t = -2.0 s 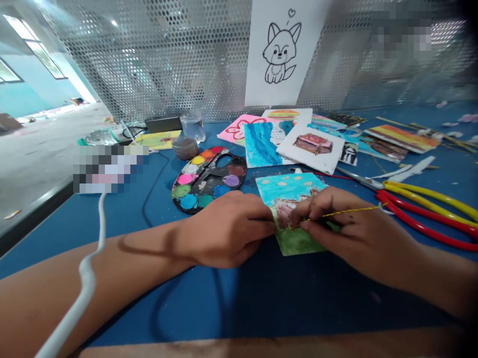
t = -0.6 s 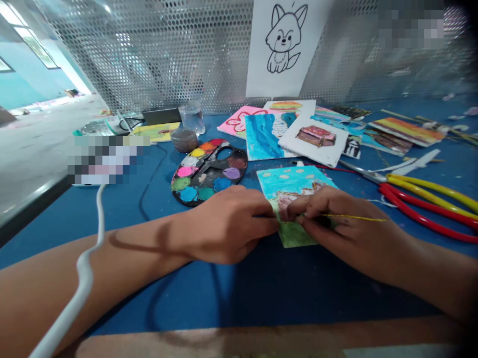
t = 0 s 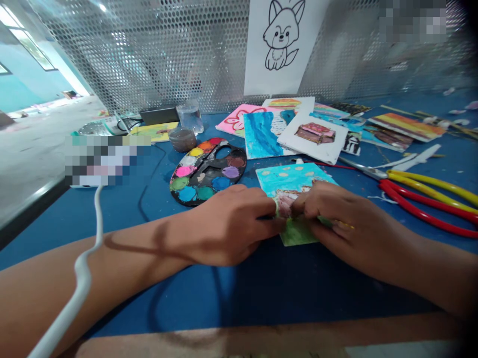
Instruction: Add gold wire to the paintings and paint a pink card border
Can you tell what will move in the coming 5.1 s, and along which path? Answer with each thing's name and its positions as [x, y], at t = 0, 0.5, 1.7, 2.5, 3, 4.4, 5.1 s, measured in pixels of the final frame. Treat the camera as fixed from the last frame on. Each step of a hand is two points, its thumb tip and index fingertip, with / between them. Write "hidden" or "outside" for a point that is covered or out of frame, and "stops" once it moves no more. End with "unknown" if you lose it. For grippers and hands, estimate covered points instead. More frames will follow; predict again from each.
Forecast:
mountain landscape painting: [297, 203] [297, 203] [296, 202] [297, 202] [297, 201] [302, 201] [309, 200]
thin gold wire: [342, 225] [331, 262] hidden hidden hidden hidden hidden
left hand: [267, 231]/[279, 232] [268, 233]/[267, 237] [268, 229]/[275, 232] [274, 232]/[286, 227] [271, 229]/[286, 224] [272, 226]/[281, 225] [292, 221]/[291, 214]
right hand: [308, 214]/[316, 230] [296, 223]/[302, 240] [301, 210]/[308, 223] [312, 206]/[312, 219] [309, 208]/[315, 223] [307, 201]/[315, 209] [311, 198]/[319, 210]

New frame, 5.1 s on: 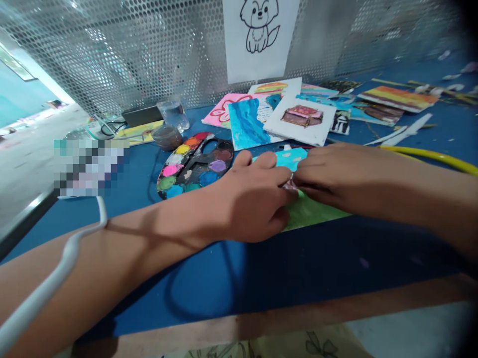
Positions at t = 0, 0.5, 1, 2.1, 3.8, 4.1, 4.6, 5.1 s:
right hand: [300, 184]/[309, 195] [304, 188]/[312, 194] [313, 185]/[318, 201] [319, 187]/[315, 193] [314, 184]/[327, 193] [329, 189]/[322, 200] [324, 192]/[327, 202] unknown

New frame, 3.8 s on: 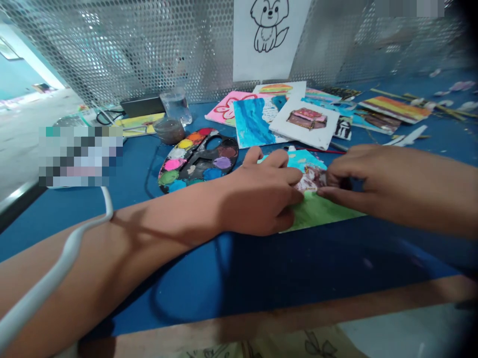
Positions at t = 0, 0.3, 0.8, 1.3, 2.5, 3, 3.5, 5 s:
right hand: [320, 185]/[331, 195] [334, 190]/[326, 201] [328, 194]/[330, 203] unknown

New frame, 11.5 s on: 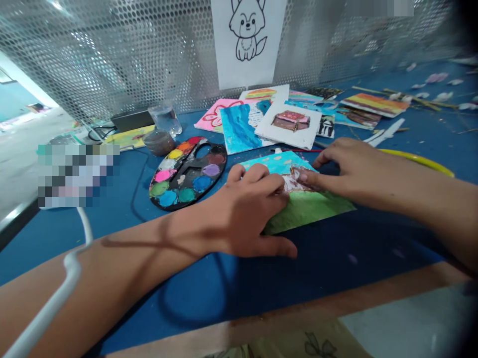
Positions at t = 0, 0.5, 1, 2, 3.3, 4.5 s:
mountain landscape painting: [290, 187] [295, 169] [295, 141] [283, 172] [278, 186] [281, 150]
left hand: [295, 244]/[279, 206] [282, 204]/[269, 193] [262, 141]/[251, 176] [285, 212]/[282, 186] [284, 221]/[291, 197] unknown
right hand: [293, 174]/[313, 173] [320, 150]/[305, 157] [288, 154]/[292, 148] [299, 168]/[299, 150] [300, 176]/[285, 156] [296, 155]/[315, 128]

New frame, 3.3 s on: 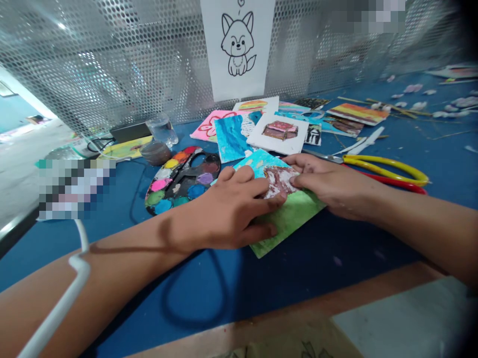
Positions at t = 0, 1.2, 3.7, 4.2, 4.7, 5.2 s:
mountain landscape painting: [269, 193] [270, 159] [261, 185] [262, 184] [255, 180] [255, 179]
white card with red-brown house painting: [279, 132] [279, 132] [279, 132] [278, 134] [281, 119] [283, 103]
right hand: [289, 182]/[275, 164] [283, 163]/[300, 138] [319, 133]/[324, 126] [301, 147]/[300, 129] unknown

